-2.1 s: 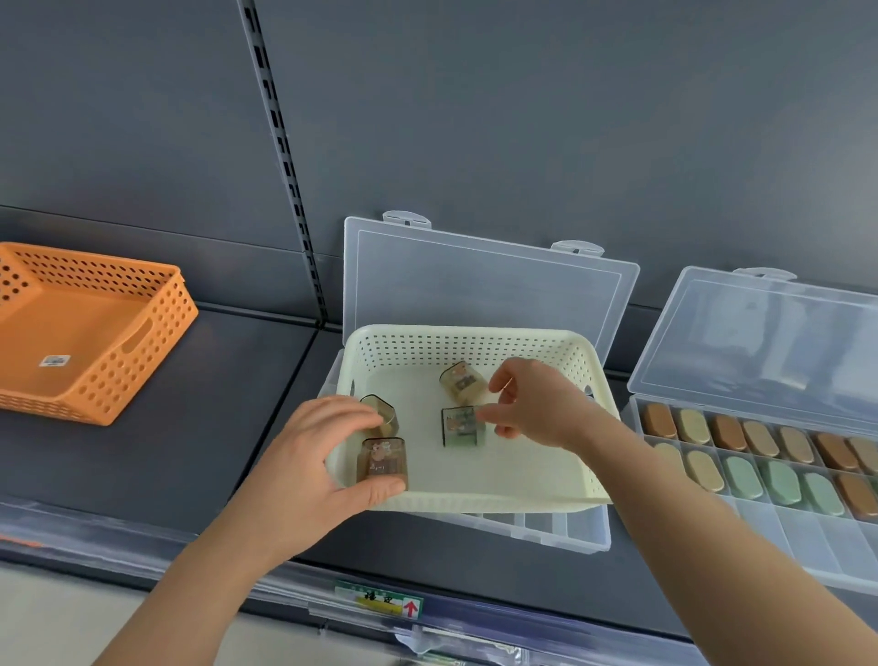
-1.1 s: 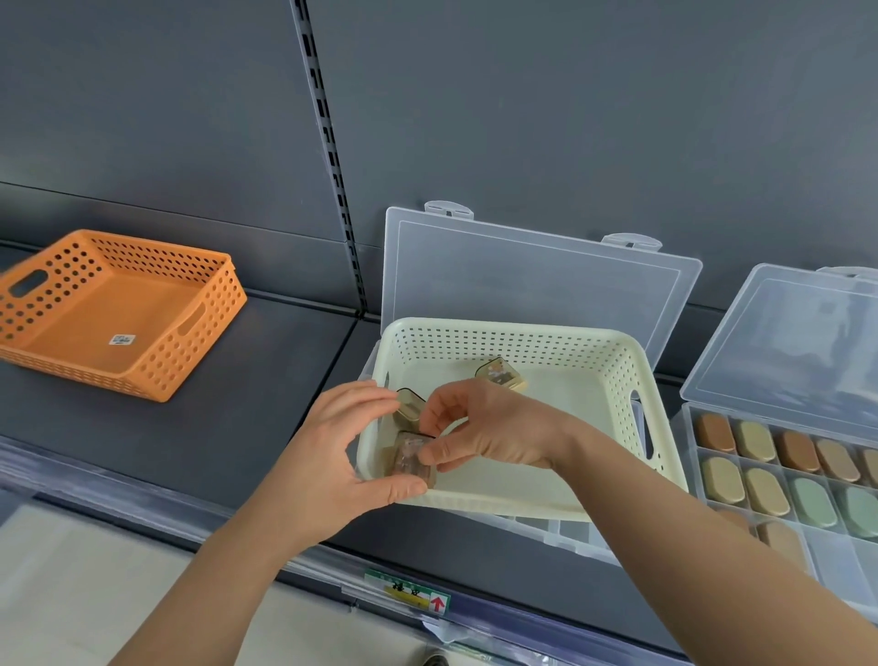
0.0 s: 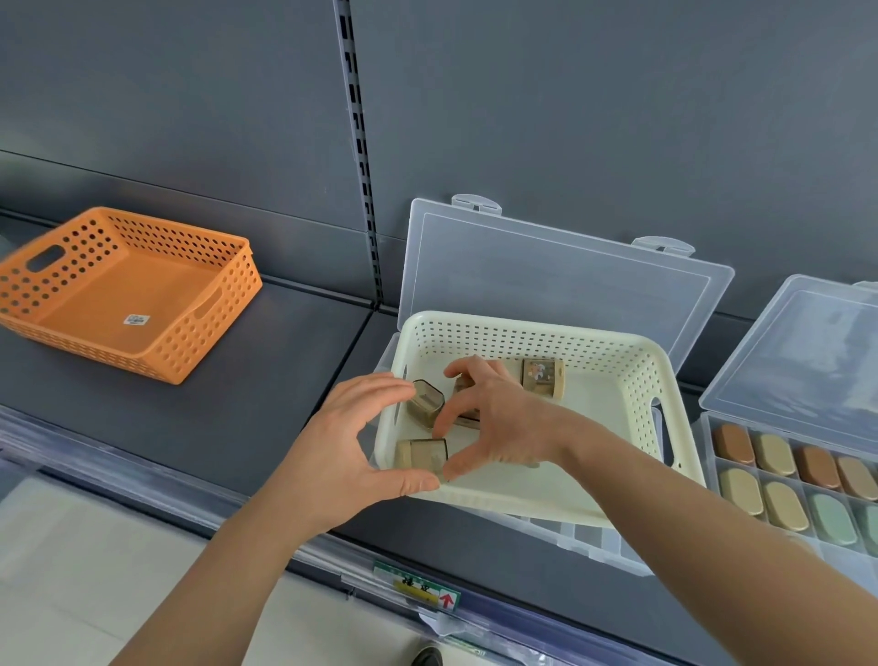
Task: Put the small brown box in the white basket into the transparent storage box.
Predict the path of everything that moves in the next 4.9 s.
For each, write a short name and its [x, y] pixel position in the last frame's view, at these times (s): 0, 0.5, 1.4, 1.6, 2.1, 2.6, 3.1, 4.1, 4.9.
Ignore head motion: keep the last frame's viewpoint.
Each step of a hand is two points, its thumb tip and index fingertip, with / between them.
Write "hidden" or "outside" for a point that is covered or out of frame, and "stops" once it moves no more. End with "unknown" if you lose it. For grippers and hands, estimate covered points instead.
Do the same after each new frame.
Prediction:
small brown box: [466, 398] [506, 381] [581, 386] [621, 404] [726, 442] outside outside stops
small beige box: [425, 401] [436, 371] [462, 359] [435, 401] [491, 424] [840, 597] [804, 643] outside outside
small beige box: [421, 456] [421, 456] [421, 456] [421, 456] [595, 403] outside outside outside outside
left hand: [441, 491]/[427, 387] [441, 391]/[440, 345] [488, 304]/[494, 342] [499, 386]/[482, 370] [587, 404]/[587, 375] outside outside/[834, 538] outside/[849, 520] outside/[876, 540]
right hand: [432, 478]/[430, 442] [480, 415]/[470, 372] [593, 335]/[549, 366] [592, 357]/[583, 372] [716, 417]/[690, 407] outside [851, 602]/[843, 546] outside outside

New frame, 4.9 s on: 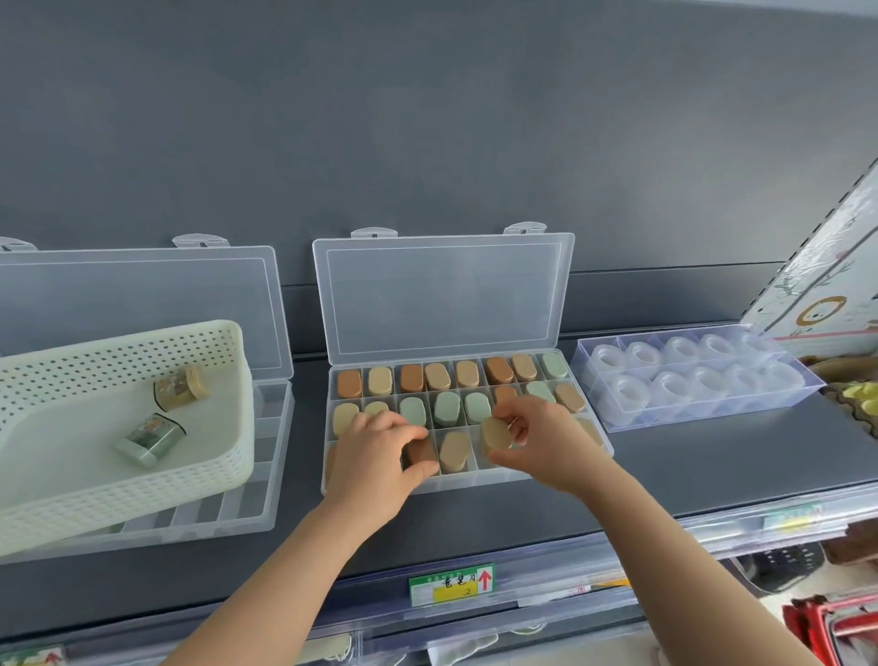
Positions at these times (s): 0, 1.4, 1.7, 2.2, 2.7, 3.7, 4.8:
small tan box: [180, 387] [180, 387] [180, 387] [176, 390] [216, 341] [572, 415] [559, 437]
small green box: [151, 439] [151, 439] [161, 437] [65, 417] [116, 364] [519, 430] [526, 443]
left hand: [440, 449]/[429, 416] [327, 410]/[320, 377] [171, 433]/[154, 393] [63, 421]/[71, 388] [74, 355]/[128, 336] [543, 447]/[527, 400] [542, 441]/[520, 400]
right hand: [489, 448]/[490, 414] [389, 403]/[390, 367] [229, 381]/[227, 347] [179, 389]/[179, 383] [217, 315]/[205, 327] [575, 431]/[571, 391] [557, 438]/[536, 413]

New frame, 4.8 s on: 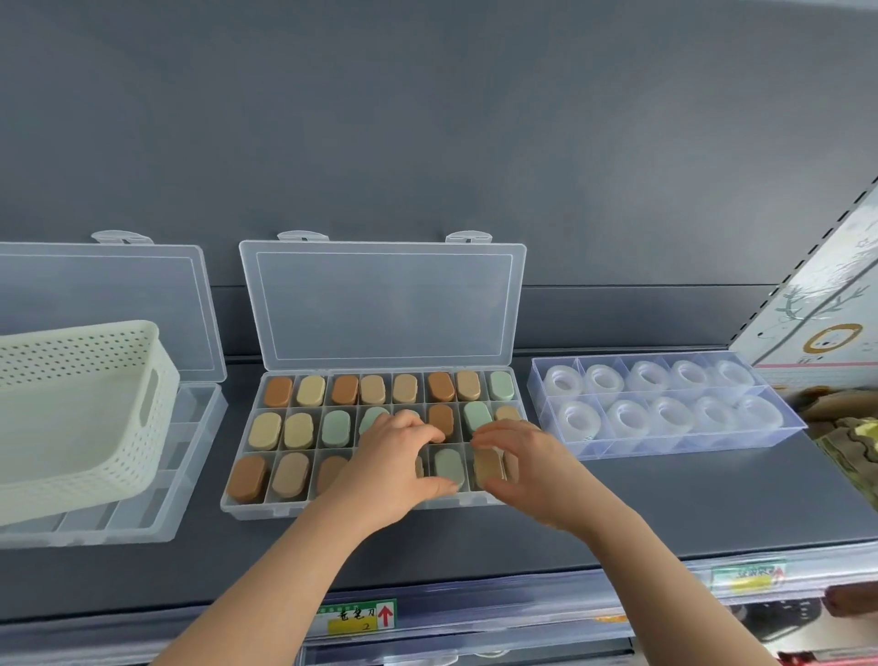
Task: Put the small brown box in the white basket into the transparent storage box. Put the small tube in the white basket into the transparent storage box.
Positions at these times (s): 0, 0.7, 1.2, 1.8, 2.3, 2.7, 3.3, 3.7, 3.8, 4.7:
wide white perforated basket: [71, 419] [71, 419] [60, 424] outside outside hidden outside outside outside outside
left hand: [461, 471]/[449, 422] outside outside outside unknown
right hand: [479, 468]/[464, 438] [133, 421]/[171, 390] [85, 416]/[117, 407] outside outside unknown

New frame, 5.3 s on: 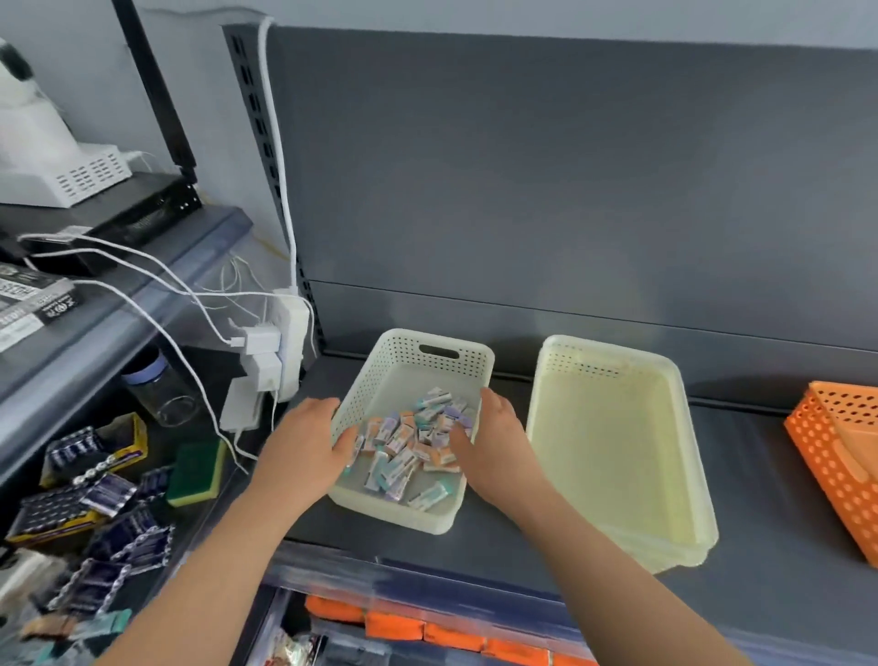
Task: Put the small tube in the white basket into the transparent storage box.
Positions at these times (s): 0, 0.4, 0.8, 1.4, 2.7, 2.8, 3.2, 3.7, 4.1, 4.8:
narrow white perforated basket: [412, 427] [408, 427] [498, 358] outside outside outside outside stops
left hand: [352, 424]/[338, 401] [328, 429]/[348, 418] [394, 351]/[419, 334] outside outside outside outside outside outside outside
right hand: [454, 425]/[467, 394] [460, 469]/[449, 473] [573, 427]/[552, 431] outside outside outside outside outside outside outside

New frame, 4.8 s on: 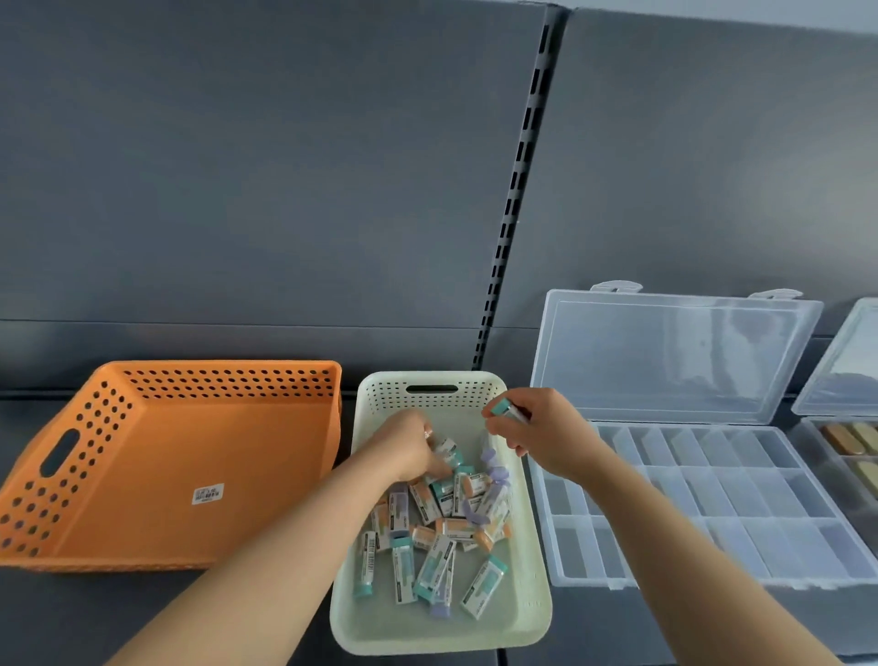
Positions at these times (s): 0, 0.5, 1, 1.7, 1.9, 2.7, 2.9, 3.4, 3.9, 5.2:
small orange-capped tube: hidden hidden hidden [535, 438] hidden hidden hidden hidden [621, 443] [660, 443]
small purple-capped tube: hidden [459, 460] [583, 481] [588, 420] [576, 432] [549, 444] stops
small teal-capped tube: [509, 411] [528, 421] [620, 450] [634, 427] [604, 413] [603, 414] [592, 428] [580, 445] hidden hidden
small teal-capped tube: [446, 452] [462, 433] [558, 454] [537, 416] [503, 426] [521, 428] [540, 432] [554, 434] [574, 444] [616, 443]
left hand: [456, 473]/[433, 445] [472, 441]/[478, 455] [571, 468]/[579, 474] [570, 414]/[567, 417] [522, 418]/[531, 424] [532, 420]/[529, 411] [549, 426]/[546, 417] [565, 435]/[561, 422] [623, 438]/[606, 420] [620, 460]/[623, 450]
right hand: [489, 417]/[489, 419] [500, 420]/[492, 420] [594, 462]/[588, 462] [602, 430]/[596, 436] [581, 417]/[583, 421] [602, 404]/[583, 415] [596, 420]/[583, 413] [584, 433]/[572, 423] [622, 421]/[620, 416] [661, 426]/[661, 432]

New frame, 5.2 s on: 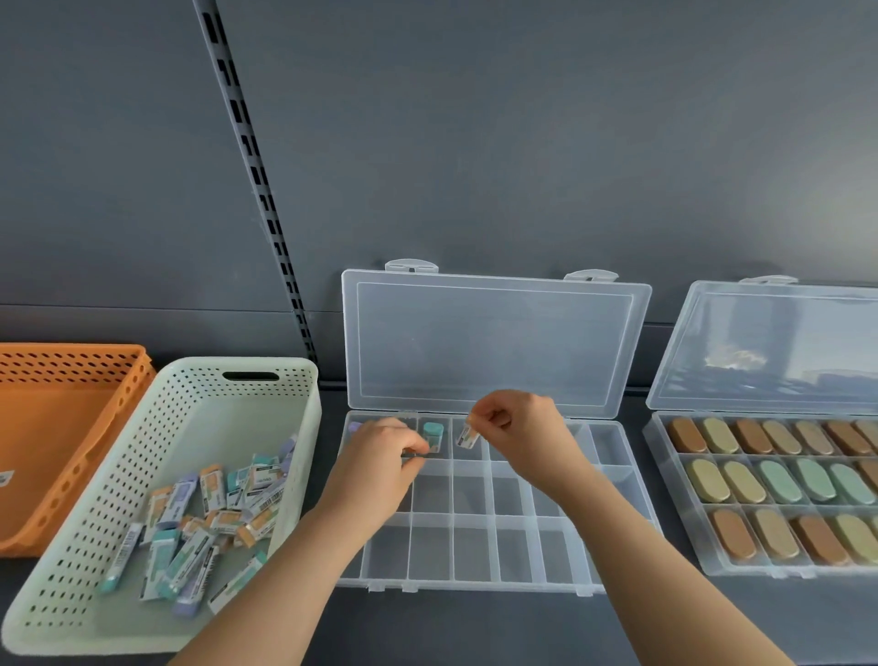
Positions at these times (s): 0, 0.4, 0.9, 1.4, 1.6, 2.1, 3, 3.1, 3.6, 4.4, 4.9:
small purple-capped tube: hidden hidden hidden [247, 465] [169, 457] [53, 481] [27, 499] [28, 495] [275, 437] [473, 406] [500, 412]
small orange-capped tube: hidden hidden hidden [255, 481] [189, 467] [85, 484] [60, 504] [62, 495] [311, 451] hidden hidden
small teal-capped tube: [185, 563] [185, 563] [185, 563] [185, 563] [185, 563] [185, 563] [181, 589] [193, 550] [384, 440] [601, 405] [548, 425]
small orange-capped tube: hidden hidden hidden [236, 536] [236, 536] [227, 534] [212, 534] [210, 534] [410, 442] [553, 418] [536, 445]
left hand: [424, 453]/[432, 442] [422, 448]/[427, 442] [278, 498]/[284, 435] [244, 474]/[253, 451] [171, 466]/[188, 450] [72, 495]/[73, 465] [18, 527]/[80, 486] [25, 516]/[85, 479] [289, 456]/[315, 432] [471, 397]/[486, 402] [495, 415]/[504, 413]
right hand: [474, 417]/[475, 423] [463, 425]/[464, 414] [293, 465]/[294, 444] [287, 461]/[276, 447] [258, 466]/[253, 446] [208, 535]/[191, 531] [166, 596]/[163, 578] [162, 564]/[168, 550] [377, 461]/[364, 453] [568, 409]/[574, 406] [540, 437]/[541, 425]

